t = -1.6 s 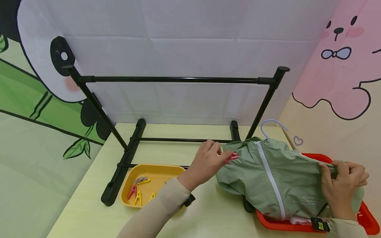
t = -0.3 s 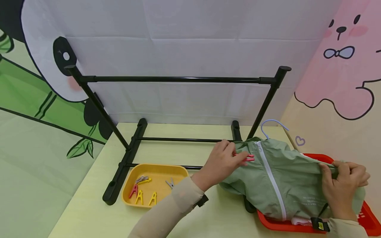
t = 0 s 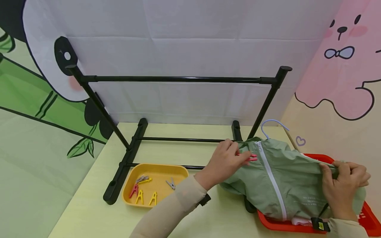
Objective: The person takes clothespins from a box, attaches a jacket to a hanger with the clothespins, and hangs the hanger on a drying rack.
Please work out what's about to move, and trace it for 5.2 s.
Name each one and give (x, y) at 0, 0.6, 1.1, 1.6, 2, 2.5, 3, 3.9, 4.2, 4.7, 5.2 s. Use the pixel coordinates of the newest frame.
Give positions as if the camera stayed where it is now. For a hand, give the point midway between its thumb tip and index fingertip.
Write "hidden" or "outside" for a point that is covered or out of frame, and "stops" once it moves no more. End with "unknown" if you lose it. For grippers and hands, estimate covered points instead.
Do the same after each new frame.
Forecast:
light blue hanger: (268, 138) (268, 138) (267, 138) (266, 138) (266, 139) (266, 139) (264, 138) (257, 136) (257, 136) (257, 136) (256, 140)
red clothespin: (252, 157) (261, 158) (267, 158) (271, 157) (276, 156) (280, 157) (282, 156) (284, 155) (285, 155) (285, 158) hidden
left hand: (243, 158) (252, 158) (258, 157) (263, 156) (269, 156) (273, 156) (275, 154) stops

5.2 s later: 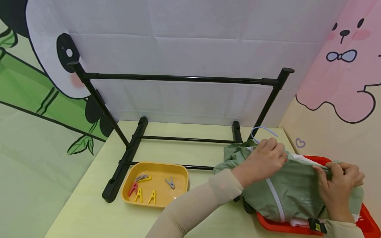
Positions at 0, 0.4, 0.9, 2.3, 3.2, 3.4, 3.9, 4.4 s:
left hand: (275, 153) (276, 157) (276, 158) (277, 157) (266, 155) (264, 156) (260, 157) (255, 160)

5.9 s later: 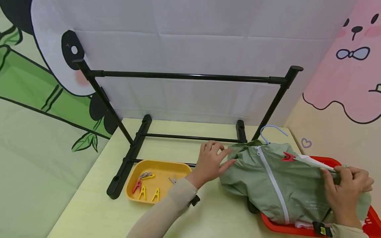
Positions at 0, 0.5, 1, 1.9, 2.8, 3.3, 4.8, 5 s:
left hand: (227, 155) (215, 155) (206, 154) (193, 155) (183, 162) (178, 166) (168, 175) (168, 176)

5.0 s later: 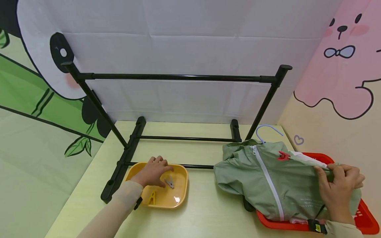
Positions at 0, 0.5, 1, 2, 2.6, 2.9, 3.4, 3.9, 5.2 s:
grey clothespin: (170, 183) (170, 183) (170, 183) (170, 183) (170, 185) (169, 185) (172, 183) (172, 182) (179, 167)
left hand: (165, 178) (165, 181) (165, 183) (163, 183) (164, 180) (164, 179) (166, 181) (166, 182) (172, 168)

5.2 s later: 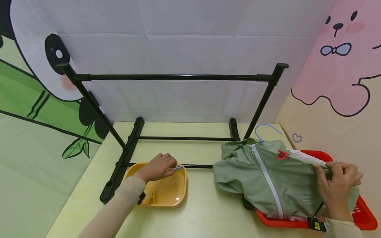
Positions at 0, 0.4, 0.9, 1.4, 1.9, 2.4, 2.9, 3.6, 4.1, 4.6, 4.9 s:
grey clothespin: (177, 168) (180, 167) (186, 163) (193, 162) (201, 162) (205, 163) (209, 163) (212, 162) (215, 162) (217, 162) (219, 162)
left hand: (171, 168) (173, 166) (179, 163) (185, 162) (193, 162) (197, 163) (200, 163) (204, 162) (206, 161) (208, 162) (210, 161)

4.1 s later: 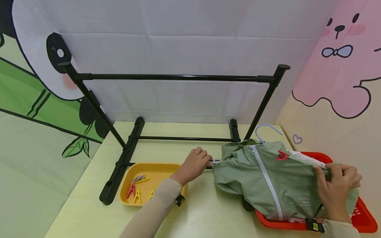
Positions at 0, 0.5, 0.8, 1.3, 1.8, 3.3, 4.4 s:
grey clothespin: (215, 162) (217, 163) (219, 163) (221, 162) (223, 162) (224, 160) (225, 158)
left hand: (206, 162) (208, 162) (210, 162) (213, 162) (215, 161) (217, 160) (221, 164)

